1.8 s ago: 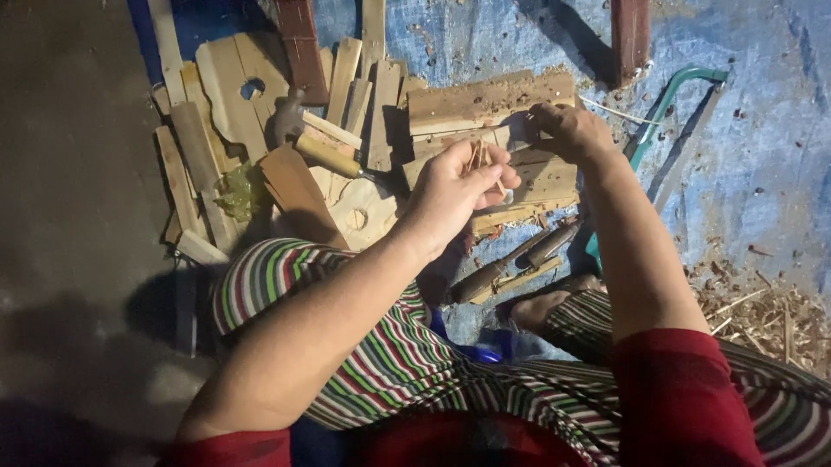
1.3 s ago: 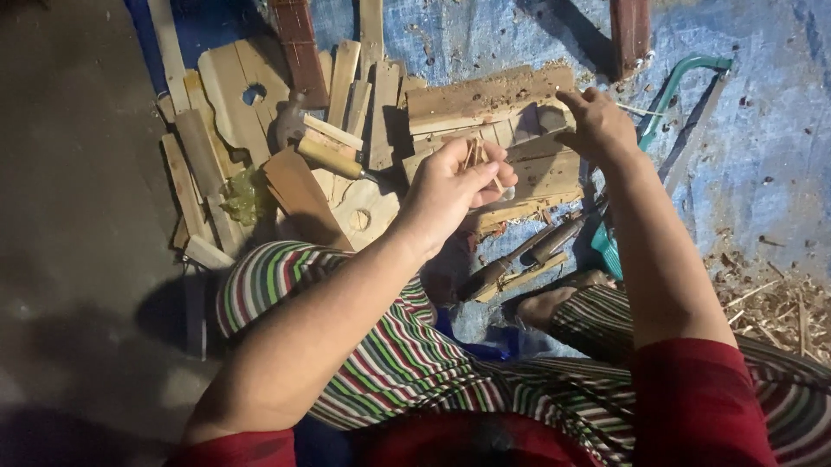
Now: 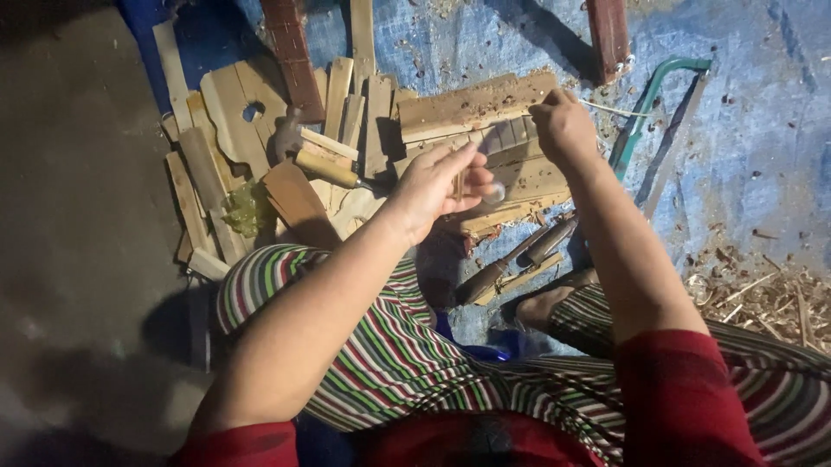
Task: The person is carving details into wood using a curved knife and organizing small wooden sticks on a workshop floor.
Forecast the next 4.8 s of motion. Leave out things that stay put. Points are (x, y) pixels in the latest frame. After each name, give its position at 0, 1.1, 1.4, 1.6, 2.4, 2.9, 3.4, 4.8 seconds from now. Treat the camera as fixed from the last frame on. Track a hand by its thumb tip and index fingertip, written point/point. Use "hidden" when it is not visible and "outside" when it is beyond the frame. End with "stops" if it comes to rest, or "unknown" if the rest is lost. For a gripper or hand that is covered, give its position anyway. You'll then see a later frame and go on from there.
curved knife with long dark handle: hidden (602, 212) (667, 180) (803, 147) (559, 333) (541, 301) (625, 257) (608, 257)
bunch of small wooden sticks: (460, 182) (454, 170) hidden hidden hidden hidden hidden (427, 206)
left hand: (469, 146)/(481, 160) (474, 161)/(485, 154) (480, 167)/(492, 156) (491, 168)/(505, 168) (463, 207)/(463, 210) (462, 215)/(460, 224) (521, 268)/(533, 268) (436, 198)/(461, 176)
right hand: (533, 116)/(528, 111) (605, 209)/(609, 206) (657, 194)/(667, 176) (784, 157)/(794, 138) (541, 345)/(534, 301) (507, 290)/(523, 210) (577, 198)/(586, 162) (602, 203)/(613, 186)

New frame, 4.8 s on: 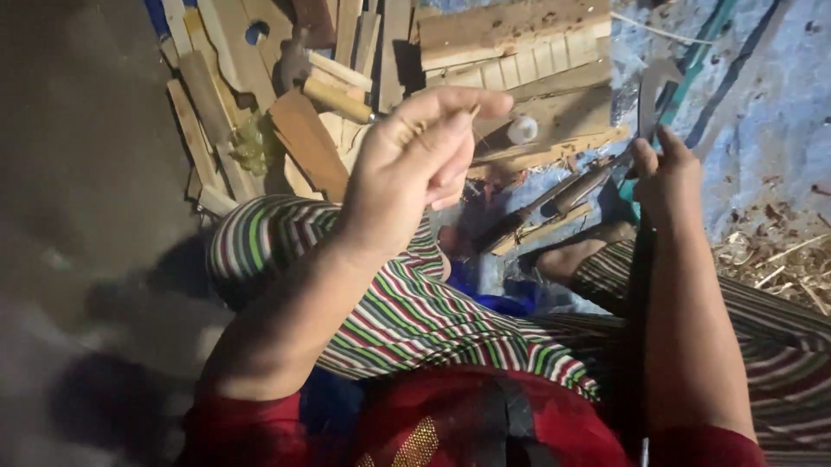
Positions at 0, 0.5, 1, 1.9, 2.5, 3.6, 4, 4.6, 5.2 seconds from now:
curved knife with long dark handle: (645, 208) (625, 221) stops
bunch of small wooden sticks: (448, 136) (393, 154) (362, 106) (430, 143) (462, 178) (465, 175) (464, 174) (458, 158) (458, 151)
left hand: (460, 126)/(491, 99) (390, 106)/(430, 96) (345, 65)/(383, 52) (428, 103)/(468, 91) (468, 136)/(495, 126) (469, 126)/(497, 128) (466, 124)/(493, 128) (448, 111)/(480, 109) (449, 103)/(491, 95)
right hand: (640, 148)/(654, 130) (560, 180)/(571, 188) (445, 190)/(451, 176) (506, 241)/(483, 219) (477, 159)/(487, 153) (550, 58)/(555, 60) (553, 63)/(556, 59) (557, 79)/(554, 66) (471, 168)/(478, 154)

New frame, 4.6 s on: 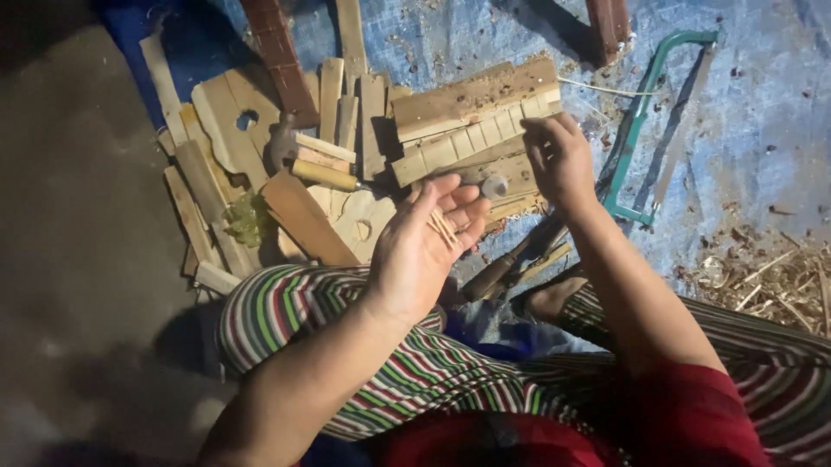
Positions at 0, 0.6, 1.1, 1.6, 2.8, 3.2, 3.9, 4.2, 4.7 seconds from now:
bunch of small wooden sticks: (441, 227) (440, 223) (441, 225) (409, 213) (414, 216) (419, 216) (421, 211) (431, 222) hidden
thin wooden stick: hidden hidden (478, 195) (522, 131) hidden hidden hidden (471, 193) (490, 209)
left hand: (428, 187)/(457, 182) (428, 184)/(464, 172) (435, 185)/(468, 181) (392, 174)/(426, 183) (403, 179)/(435, 188) (407, 177)/(439, 188) (415, 170)/(440, 181) (451, 179)/(463, 193) (480, 216)/(484, 210)
right hand: (527, 139)/(523, 128) (455, 234)/(459, 221) (485, 197)/(487, 202) (523, 139)/(523, 128) (518, 130)/(516, 119) (541, 127)/(542, 114) (517, 136)/(525, 135) (507, 173)/(505, 188) (571, 176)/(594, 156)

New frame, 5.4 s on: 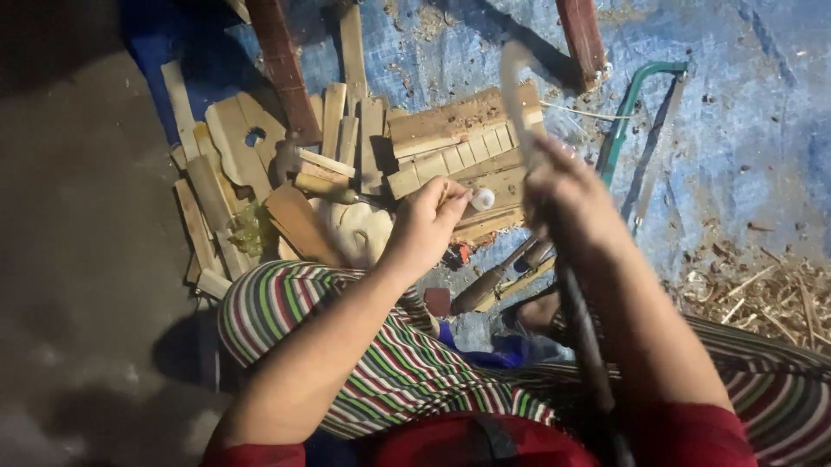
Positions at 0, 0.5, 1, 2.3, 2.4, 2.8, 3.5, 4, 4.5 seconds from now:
curved knife with long dark handle: (564, 259) (489, 285) (487, 286) (494, 283) (496, 283) (486, 282) (523, 288) (492, 284) (514, 280)
thin wooden stick: (466, 195) (443, 206) (417, 219) hidden hidden hidden hidden hidden hidden
left hand: (463, 201)/(465, 202) (410, 205)/(422, 202) (416, 214)/(425, 217) (430, 240)/(432, 239) (431, 239)/(434, 238) (405, 215)/(416, 216) (428, 207)/(433, 209) (424, 216)/(433, 225) (440, 225)/(452, 235)
right hand: (533, 183)/(530, 136) (450, 264)/(452, 194) (449, 267)/(453, 195) (462, 270)/(453, 200) (464, 264)/(453, 201) (454, 260)/(450, 195) (497, 219)/(480, 168) (461, 274)/(455, 199) (482, 223)/(472, 183)

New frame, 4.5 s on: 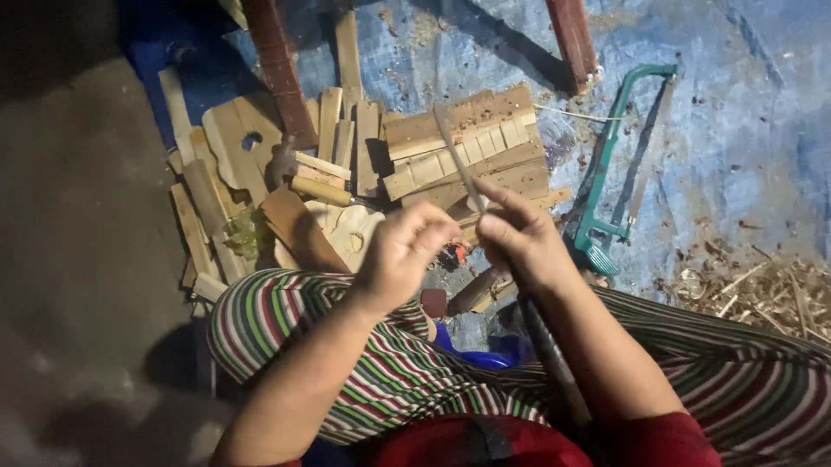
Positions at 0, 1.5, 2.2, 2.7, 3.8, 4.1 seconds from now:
curved knife with long dark handle: (514, 279) (477, 296) stops
left hand: (444, 222)/(455, 232) (447, 211)/(447, 199) (440, 200)/(443, 190) stops
right hand: (485, 221)/(475, 182) (514, 175)/(514, 178) (499, 152)/(501, 148) (496, 154)/(496, 151) (484, 150)/(485, 117) (482, 147)/(486, 123)

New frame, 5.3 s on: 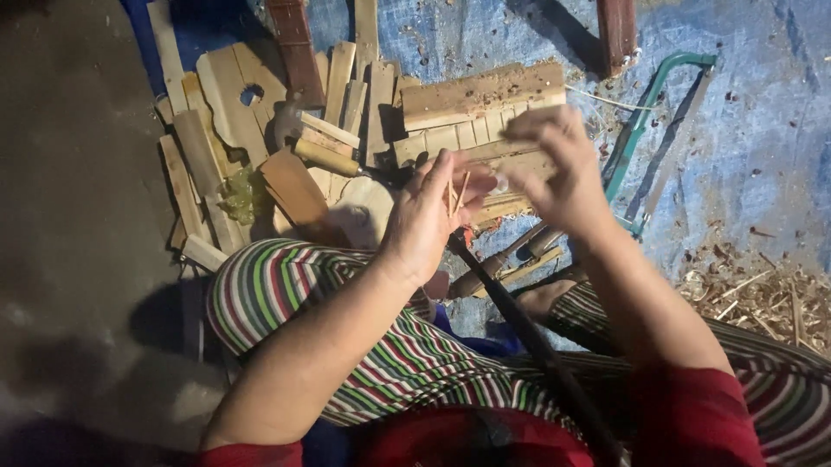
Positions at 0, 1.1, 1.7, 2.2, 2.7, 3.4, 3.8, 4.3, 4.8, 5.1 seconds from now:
bunch of small wooden sticks: (456, 196) (456, 193) (449, 186) (440, 180) (444, 184) (439, 188) (444, 182) (448, 186) hidden hidden
thin wooden stick: hidden hidden hidden hidden hidden hidden (446, 178) (453, 182) (468, 178) (467, 175)
left hand: (443, 152)/(467, 157) (485, 189)/(485, 187) (471, 176)/(481, 174) (467, 184)/(478, 180) (469, 189)/(483, 185) (433, 151)/(455, 139) (422, 143)/(449, 133) (424, 144)/(450, 146) (468, 171)/(473, 180) (469, 170)/(473, 172)
right hand: (490, 166)/(498, 129) (471, 212)/(483, 155) (526, 127)/(529, 87) (499, 136)/(494, 105) (496, 132)/(495, 106) (510, 127)/(504, 91) (489, 157)/(497, 106) (446, 215)/(453, 152) (460, 211)/(465, 141) (457, 211)/(462, 134)

